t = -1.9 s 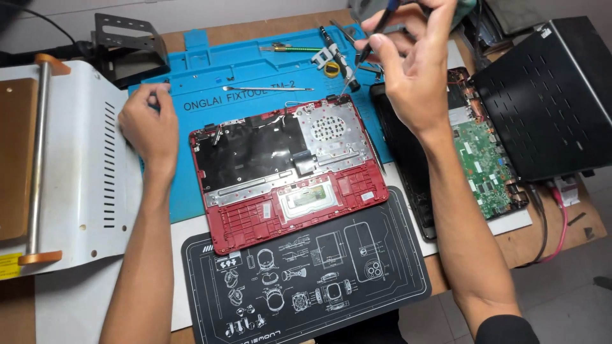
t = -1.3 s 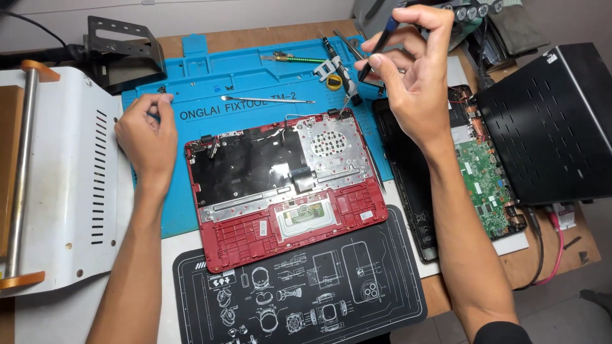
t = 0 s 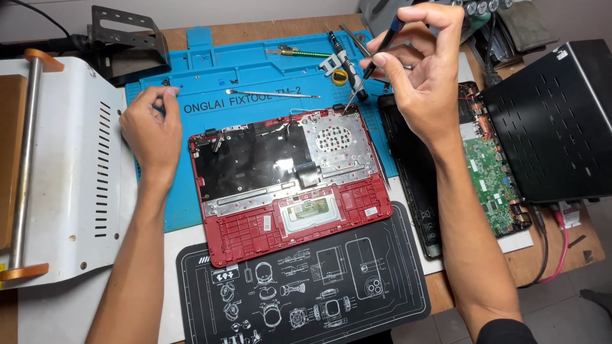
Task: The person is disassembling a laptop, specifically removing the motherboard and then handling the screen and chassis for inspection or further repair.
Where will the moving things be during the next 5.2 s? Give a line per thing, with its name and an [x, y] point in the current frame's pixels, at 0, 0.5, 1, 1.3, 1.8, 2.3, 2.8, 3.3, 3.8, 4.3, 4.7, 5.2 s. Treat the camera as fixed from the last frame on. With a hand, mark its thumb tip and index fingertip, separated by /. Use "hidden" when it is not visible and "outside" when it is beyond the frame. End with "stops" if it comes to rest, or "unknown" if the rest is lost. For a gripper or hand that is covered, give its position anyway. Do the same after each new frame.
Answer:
black screwdriver with blue cap: [373, 64] [374, 65] [379, 65] [377, 65] [378, 62] [378, 67] [376, 66] [376, 65] [372, 62] [375, 52] [318, 77] [317, 75]
left hand: [167, 91]/[177, 90] [168, 90]/[178, 90] [167, 91]/[177, 90] [167, 90]/[177, 89] [167, 91]/[178, 90] [167, 90]/[177, 91] [167, 91]/[177, 93] [172, 91]/[184, 93] [189, 94]/[201, 94] [206, 99]/[216, 98] [236, 125]/[237, 115] [190, 94]/[195, 95]
right hand: [378, 52]/[407, 21] [373, 54]/[410, 22] [393, 42]/[415, 27] [387, 47]/[410, 28] [395, 34]/[415, 20] [379, 46]/[413, 24] [375, 52]/[412, 27] [384, 46]/[412, 27] [385, 52]/[402, 19] [389, 40]/[407, 9] [334, 69]/[353, 52] [334, 70]/[357, 53]

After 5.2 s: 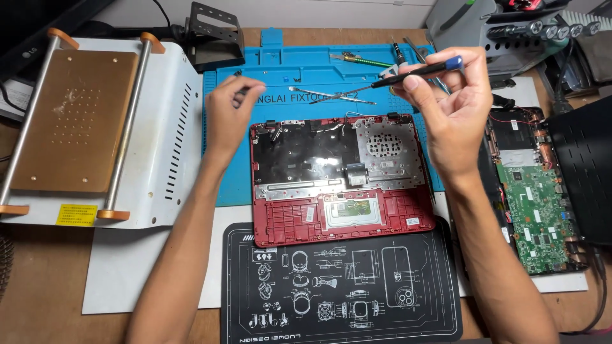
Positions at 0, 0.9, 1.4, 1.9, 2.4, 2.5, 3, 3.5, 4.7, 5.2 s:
black screwdriver with blue cap: [392, 80] [525, 43] [483, 70] [504, 76] [542, 73] [541, 71] [443, 95] [475, 136] hidden hidden
left hand: [263, 86]/[267, 88] [222, 80]/[236, 70] [230, 85]/[247, 79] [232, 83]/[248, 80] stops
right hand: [410, 77]/[435, 63] [527, 35]/[571, 19] [468, 72]/[464, 54] [435, 88]/[484, 95] [483, 46]/[525, 100] [486, 51]/[525, 104] [434, 97]/[435, 103] [463, 128]/[473, 127] [424, 118]/[432, 113] [349, 119]/[346, 116]

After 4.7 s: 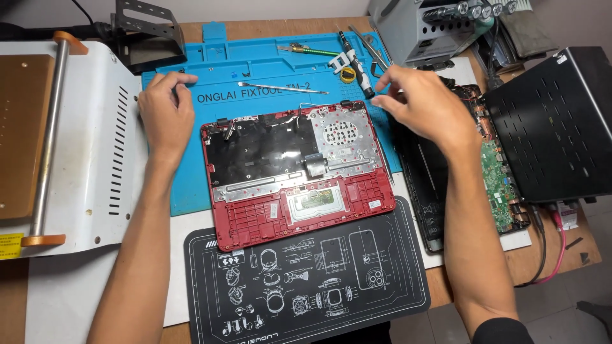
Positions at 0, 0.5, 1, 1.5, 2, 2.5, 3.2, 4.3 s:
thin white antenna cable: [313, 105] [303, 105] [318, 95] [335, 87] [341, 87] [306, 95] stops
left hand: [178, 84]/[197, 81] [177, 84]/[195, 81] [180, 85]/[198, 82] [180, 85]/[198, 82] [191, 87]/[205, 84] [194, 87]/[207, 84] [194, 87]/[207, 83] [249, 225]/[243, 199]
right hand: [373, 102]/[381, 96] [302, 109]/[298, 107] [318, 100]/[330, 101] [331, 81]/[331, 80] [341, 84]/[340, 68] [237, 125]/[222, 121] [261, 115]/[256, 111] [389, 181]/[390, 167]

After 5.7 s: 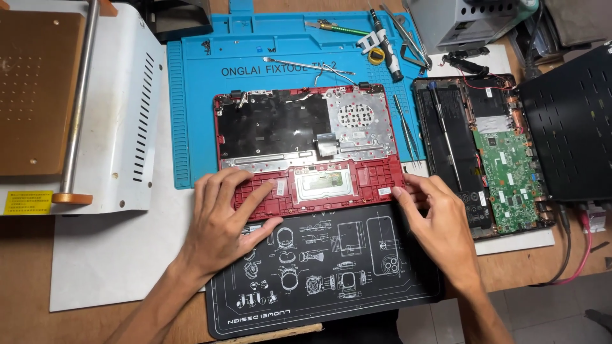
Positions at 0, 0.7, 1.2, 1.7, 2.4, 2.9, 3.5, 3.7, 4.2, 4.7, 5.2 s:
red laptop keyboard chassis: [306, 153] [314, 145] [340, 91] [309, 148] stops
left hand: [276, 215]/[272, 184] [280, 199]/[289, 187] [289, 92]/[287, 88] [275, 200]/[287, 194] [236, 76]/[233, 76] [226, 88]/[233, 89] [223, 80]/[231, 87] [228, 78]/[231, 85] [215, 65]/[222, 84] [204, 59]/[225, 83] [207, 62]/[226, 84]
right hand: [398, 190]/[404, 177] [459, 185]/[406, 165] [426, 191]/[392, 183] [406, 247]/[396, 241] [383, 85]/[379, 73] [373, 85]/[373, 84] [372, 76]/[372, 81] [373, 78]/[375, 75] [307, 215]/[307, 199] [308, 199]/[305, 183] [307, 213]/[298, 201]

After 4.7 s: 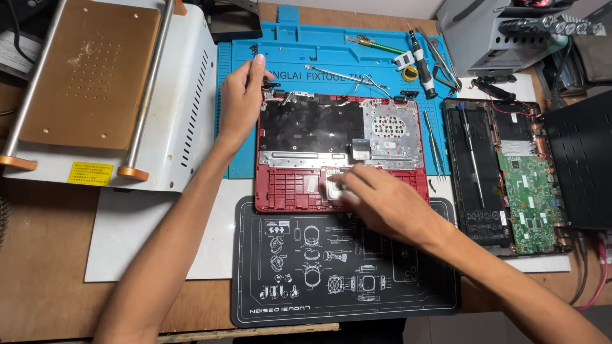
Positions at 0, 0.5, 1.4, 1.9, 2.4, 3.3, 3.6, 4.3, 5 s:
red laptop keyboard chassis: [341, 154] [340, 154] [366, 117] hidden hidden [334, 184] [336, 181] [359, 178] [356, 119]
Acer laptop screen assembly: hidden hidden [332, 170] [340, 157] stops
left hand: [261, 60]/[274, 84] [263, 63]/[274, 85] [261, 69]/[273, 78] [237, 52]/[259, 87] [242, 57]/[261, 88] [271, 117]/[270, 98] [268, 138]/[263, 118] [260, 137]/[258, 112] [250, 147]/[244, 117]
right hand: [341, 200]/[339, 184] [337, 213]/[330, 200] [357, 131]/[348, 122] unknown

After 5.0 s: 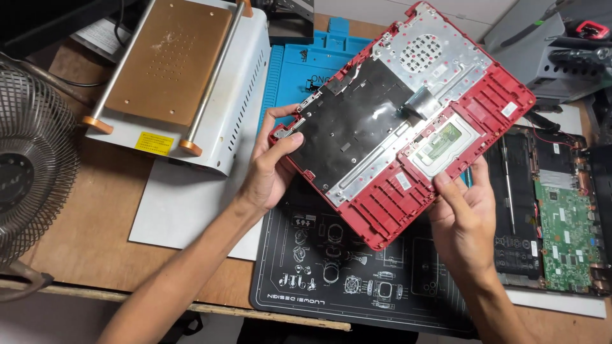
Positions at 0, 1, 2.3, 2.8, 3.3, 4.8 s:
red laptop keyboard chassis: [400, 124] [193, 69] [200, 74] [199, 73] [196, 67] [196, 67]
left hand: [297, 138]/[295, 112] [90, 132]/[70, 117] unknown
right hand: [441, 177]/[458, 142] [256, 71]/[254, 46] [263, 64]/[264, 40] [264, 63]/[264, 41] [324, 76]/[316, 60] [456, 187]/[477, 163]

